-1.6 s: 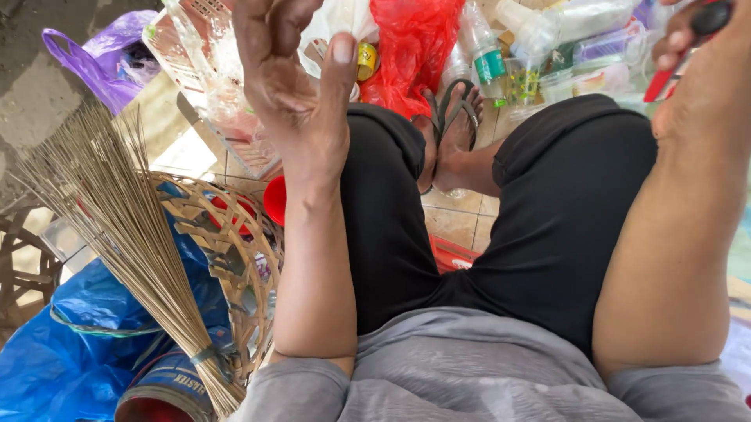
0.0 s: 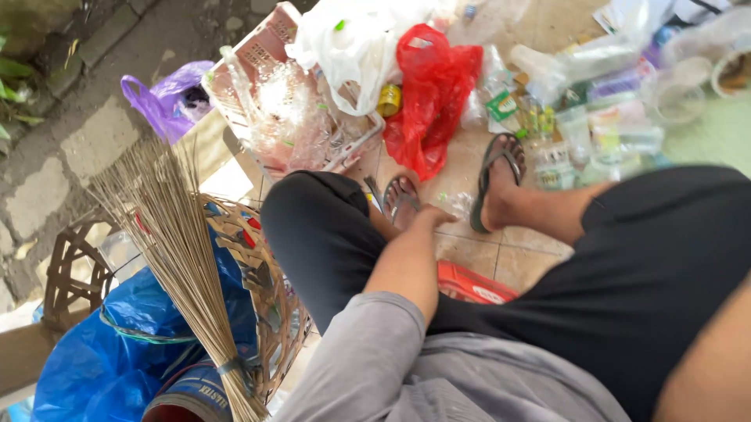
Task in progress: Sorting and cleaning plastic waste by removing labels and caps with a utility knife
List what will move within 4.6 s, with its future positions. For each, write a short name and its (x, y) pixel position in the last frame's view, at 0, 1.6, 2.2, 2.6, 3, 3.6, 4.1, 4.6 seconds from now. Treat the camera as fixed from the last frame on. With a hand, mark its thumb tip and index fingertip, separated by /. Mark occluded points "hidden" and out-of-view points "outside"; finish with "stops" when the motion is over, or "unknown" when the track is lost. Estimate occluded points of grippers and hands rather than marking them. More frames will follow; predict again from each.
red utility knife: hidden (668, 132) (740, 105) (750, 99) (738, 91) (717, 70) (729, 84) (591, 62)
clear plastic bottle with green neck ring: hidden hidden hidden hidden hidden (433, 128) (445, 128) (454, 70)
yellow bottle label: hidden hidden hidden hidden hidden (431, 130) (438, 130) (456, 70)
crushed clear plastic bottle: (453, 204) hidden hidden hidden hidden (321, 145) stops
left hand: (460, 215)/(425, 199) (308, 107)/(286, 59) (362, 133)/(347, 95) (381, 126)/(364, 93) (405, 129)/(402, 86) (434, 141)/(426, 122) (441, 142)/(433, 120) (441, 66)/(447, 30)
right hand: (655, 149)/(628, 132) (687, 76)/(673, 55) outside/(729, 66) outside/(740, 63) outside/(746, 50) (750, 30)/(685, 49) (750, 49)/(701, 52) (602, 67)/(578, 79)

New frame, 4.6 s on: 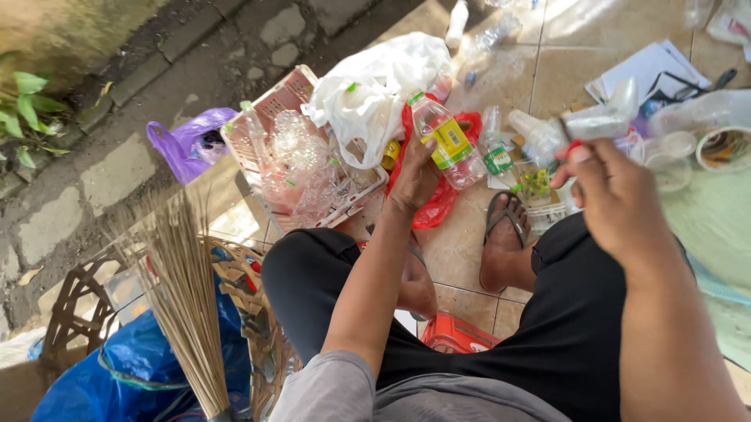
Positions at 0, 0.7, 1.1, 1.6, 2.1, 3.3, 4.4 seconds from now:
red utility knife: (570, 149) (456, 224) (457, 235) (466, 246) (470, 236) (497, 227) (497, 226)
clear plastic bottle with green neck ring: (447, 142) (434, 193) (421, 190) (410, 181) (426, 183) (462, 198) (457, 194)
yellow bottle label: (448, 142) (441, 201) (428, 198) (416, 185) (431, 190) (468, 204) (461, 204)
left hand: (434, 140)/(440, 106) (419, 184)/(426, 168) (395, 177)/(405, 165) (376, 165)/(395, 160) (395, 169)/(417, 163) (445, 175)/(458, 170) (435, 173)/(453, 169)
right hand: (579, 155)/(560, 162) (460, 236)/(472, 239) (461, 244)/(473, 252) (456, 255)/(471, 236) (464, 246)/(477, 223) (479, 219)/(491, 224) (486, 230)/(502, 213)

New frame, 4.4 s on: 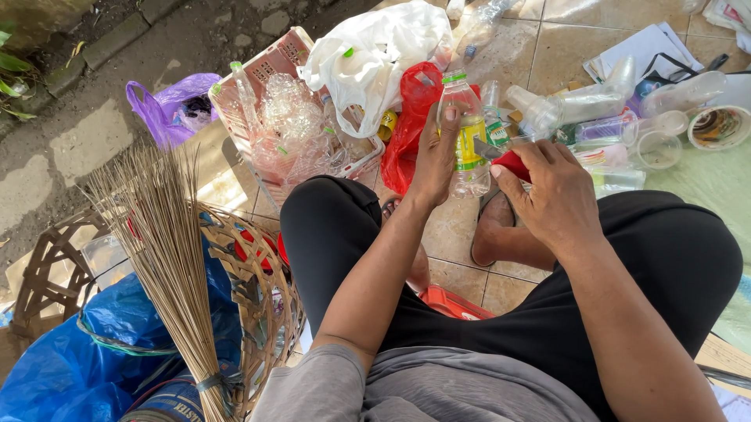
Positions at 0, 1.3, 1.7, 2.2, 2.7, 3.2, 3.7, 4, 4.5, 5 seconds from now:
red utility knife: (507, 162) (519, 162) (521, 161) (538, 157) (538, 166) (561, 162) (592, 150) (632, 155) (648, 160) (649, 164)
clear plastic bottle with green neck ring: (466, 135) (476, 139) (482, 140) (491, 147) (493, 140) (495, 147) (487, 142) (477, 135) (485, 137) (492, 146)
yellow bottle label: (469, 145) (478, 150) (485, 153) (491, 156) (496, 147) (506, 141) (533, 135) (558, 124) (582, 126) (595, 137)
left hand: (446, 110)/(462, 112) (456, 117)/(476, 118) (460, 116)/(483, 118) (472, 122)/(493, 123) (501, 130)/(482, 112) (522, 163)/(494, 114) (504, 152)/(488, 114) (467, 146)/(472, 101) (482, 148)/(487, 109) (493, 166)/(500, 108)
right hand: (496, 166)/(512, 150) (507, 170)/(519, 141) (508, 168)/(521, 144) (518, 160)/(526, 153) (515, 161)/(530, 160) (548, 147)/(548, 161) (575, 138)/(564, 147) (615, 130)/(620, 125) (653, 131)/(654, 124) (669, 134)/(659, 131)

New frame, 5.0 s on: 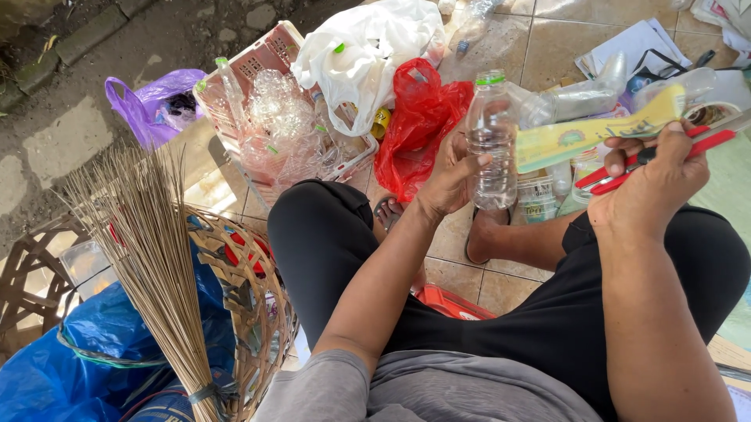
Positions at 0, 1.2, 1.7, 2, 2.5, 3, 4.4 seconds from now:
red utility knife: (651, 158) (594, 186) (589, 188) (586, 190) (580, 194) (607, 171) (638, 134)
clear plastic bottle with green neck ring: (492, 141) (539, 134) (543, 119) (546, 108) (551, 89) (585, 63) (578, 61)
yellow bottle label: (596, 131) (571, 105) (529, 102) (502, 100) (456, 97) (382, 102) hidden
red plastic bag: (417, 123) (417, 123) (417, 123) (417, 123) (417, 123) (417, 123) (426, 82)
left hand: (493, 162)/(500, 102) (520, 168)/(526, 105) unknown
right hand: (672, 128)/(662, 125) (620, 134)/(597, 141) unknown

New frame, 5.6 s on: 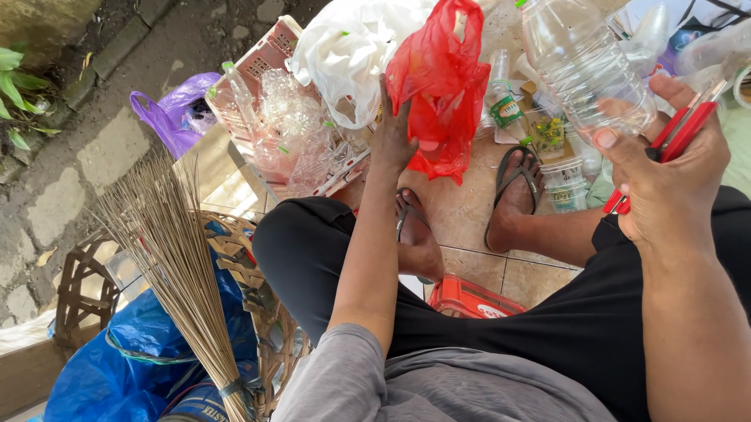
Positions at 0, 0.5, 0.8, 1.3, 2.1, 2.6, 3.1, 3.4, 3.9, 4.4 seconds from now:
red utility knife: (671, 138) (641, 141) (612, 150) (658, 145) (563, 199) (490, 234) (493, 234) (492, 236) (482, 231) (477, 228)
clear plastic bottle with green neck ring: (583, 68) (542, 90) (516, 131) (453, 188) (459, 236) (469, 231) (470, 229) (473, 233) (469, 231) (463, 223)
red plastic bag: (438, 88) (422, 135) stops
left hand: (406, 139)/(410, 95) (465, 134)/(461, 93) (496, 144)/(490, 108) (468, 194)/(451, 178) (458, 249)/(447, 211) (448, 235)/(461, 215) (449, 233)/(463, 215) (450, 235)/(462, 216) (455, 242)/(457, 213) (456, 225)/(450, 226)
right hand: (606, 140)/(659, 83) (569, 153)/(620, 98) (535, 188)/(599, 121) (592, 161)/(645, 117) (555, 216)/(570, 187) (496, 247)/(500, 237) (507, 247)/(505, 233) (503, 243)/(505, 240) (486, 233)/(498, 234) (484, 230)/(492, 231)

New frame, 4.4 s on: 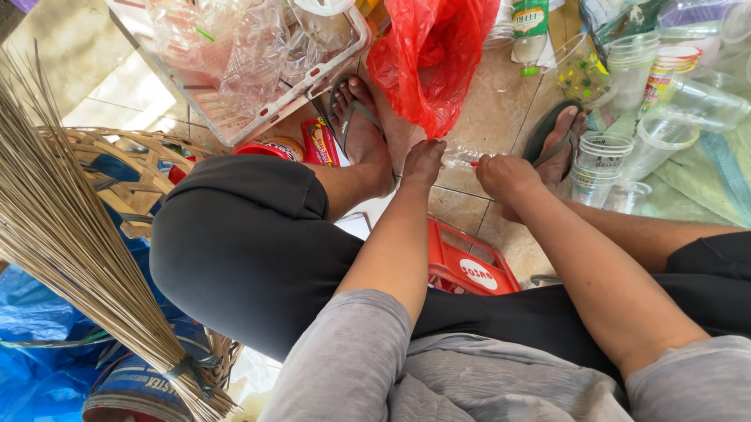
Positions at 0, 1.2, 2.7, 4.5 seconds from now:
red utility knife: (474, 164) (480, 164) hidden outside
left hand: (450, 160)/(442, 160) (446, 181)/(448, 142) (434, 168)/(436, 140) (441, 178)/(448, 159)
right hand: (483, 168)/(491, 168) (478, 165)/(494, 169) (520, 154)/(565, 142) outside

